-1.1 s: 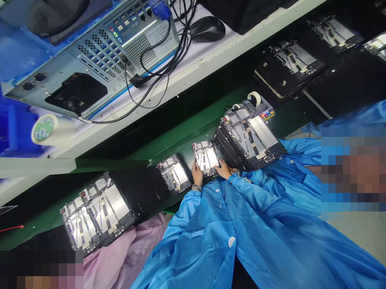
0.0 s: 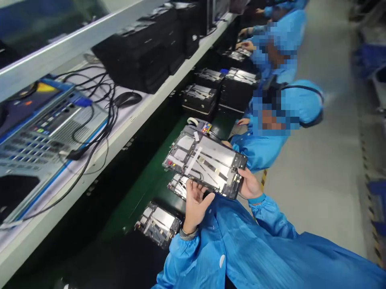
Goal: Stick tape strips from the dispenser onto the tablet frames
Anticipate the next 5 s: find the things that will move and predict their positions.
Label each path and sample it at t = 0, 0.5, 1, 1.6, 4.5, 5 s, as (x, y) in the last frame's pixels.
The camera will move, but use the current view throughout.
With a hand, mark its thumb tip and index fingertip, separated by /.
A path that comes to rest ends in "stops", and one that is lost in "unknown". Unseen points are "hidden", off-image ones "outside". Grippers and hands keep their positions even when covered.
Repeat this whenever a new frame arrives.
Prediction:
black and silver tablet frame: (211, 165) (223, 144) (220, 140) (230, 127) stops
left hand: (211, 194)/(197, 175) (178, 183)/(179, 176) (179, 179)/(178, 175) (181, 183)/(181, 181) (182, 201)/(183, 201) (184, 195)/(183, 195)
right hand: (237, 169)/(233, 163) (240, 149)/(236, 147) (235, 144)/(232, 142) (240, 136)/(234, 137) (235, 153)/(232, 150) (193, 187)/(192, 179)

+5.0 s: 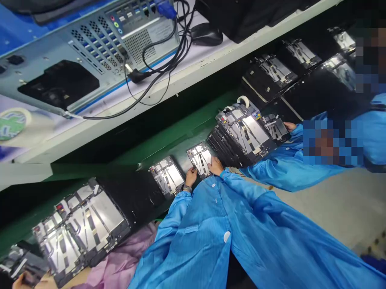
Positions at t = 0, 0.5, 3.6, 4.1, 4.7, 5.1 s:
thin white stick tool: hidden hidden (284, 135) (208, 154) (200, 147) (200, 144)
left hand: (198, 167)/(196, 167) (195, 168)/(192, 167) (192, 167)/(190, 167) (197, 162)/(190, 162) (194, 160)/(185, 162) (199, 166)/(195, 158)
right hand: (209, 165)/(210, 158) (207, 183)/(204, 180) (288, 139)/(296, 132) (205, 163)/(206, 150) (197, 156)/(200, 142) (197, 156)/(200, 141)

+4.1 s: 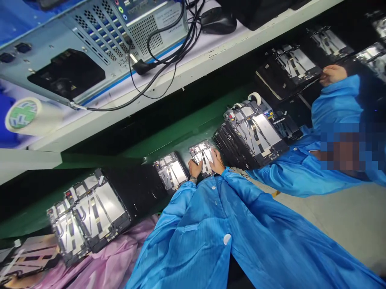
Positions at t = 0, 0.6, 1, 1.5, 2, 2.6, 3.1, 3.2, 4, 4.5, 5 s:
thin white stick tool: (213, 153) (206, 145) (205, 142) (212, 144) (209, 139) (207, 135) (205, 134) (206, 133) (205, 140) (200, 140) (198, 139)
left hand: (202, 160)/(194, 160) (199, 158)/(189, 160) (203, 164)/(200, 156) (205, 159)/(202, 152) (204, 149)/(196, 143) (202, 148)/(196, 143) (203, 148)/(197, 144) (203, 148)/(197, 144) (200, 150)/(194, 145) stops
right hand: (210, 162)/(211, 149) (202, 155)/(206, 140) (201, 154)/(205, 139) (211, 152)/(213, 140) (208, 148)/(209, 135) (205, 146)/(207, 132) (205, 147)/(205, 132) (205, 146)/(206, 132) (206, 149)/(202, 138) (202, 149)/(198, 138) (202, 150)/(197, 138)

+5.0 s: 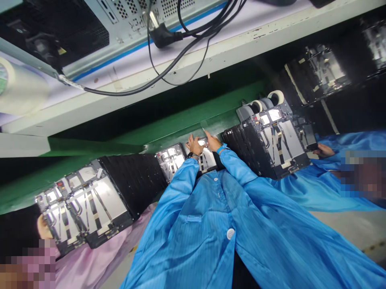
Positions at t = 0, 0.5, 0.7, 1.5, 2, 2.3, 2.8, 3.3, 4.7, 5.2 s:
thin white stick tool: (206, 132) (211, 131) (214, 132) (198, 146) (194, 144) (193, 142) (191, 140) (192, 141) (197, 145) (200, 154)
left hand: (206, 145)/(200, 139) (206, 145)/(200, 139) (207, 145)/(200, 139) (199, 165)/(195, 156) (203, 163)/(195, 154) (197, 157)/(193, 153) (195, 152)/(193, 153) unknown
right hand: (207, 145)/(205, 131) (207, 145)/(210, 129) (209, 142)/(213, 130) (197, 148)/(196, 145) (197, 149)/(191, 143) (197, 149)/(191, 141) (198, 149)/(189, 140) (198, 148)/(190, 141) (198, 152)/(195, 144) (201, 154)/(197, 151)

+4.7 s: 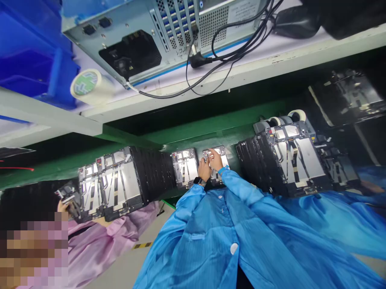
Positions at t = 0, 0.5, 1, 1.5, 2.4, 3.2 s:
thin white stick tool: (210, 152) (212, 161) stops

